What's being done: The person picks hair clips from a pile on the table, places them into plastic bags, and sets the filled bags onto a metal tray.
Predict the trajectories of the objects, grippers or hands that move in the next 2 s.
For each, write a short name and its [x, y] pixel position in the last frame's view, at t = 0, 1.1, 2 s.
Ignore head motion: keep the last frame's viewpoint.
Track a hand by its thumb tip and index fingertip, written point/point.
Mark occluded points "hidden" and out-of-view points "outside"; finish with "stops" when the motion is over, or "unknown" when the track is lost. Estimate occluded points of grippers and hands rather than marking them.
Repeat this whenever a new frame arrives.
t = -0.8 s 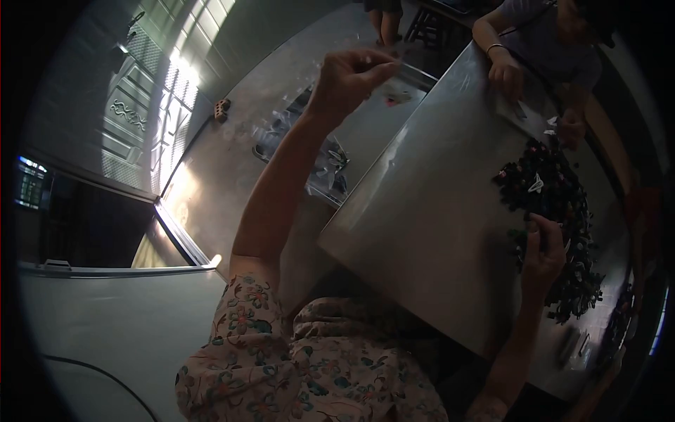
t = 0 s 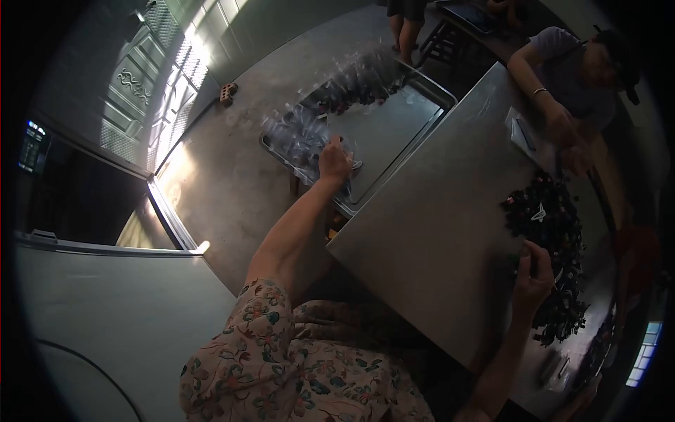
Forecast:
left hand: [350, 154]/[340, 140] [523, 239]/[526, 237] [513, 232]/[516, 229]
right hand: [526, 254]/[526, 245] [584, 343]/[586, 339] [565, 370]/[569, 366]

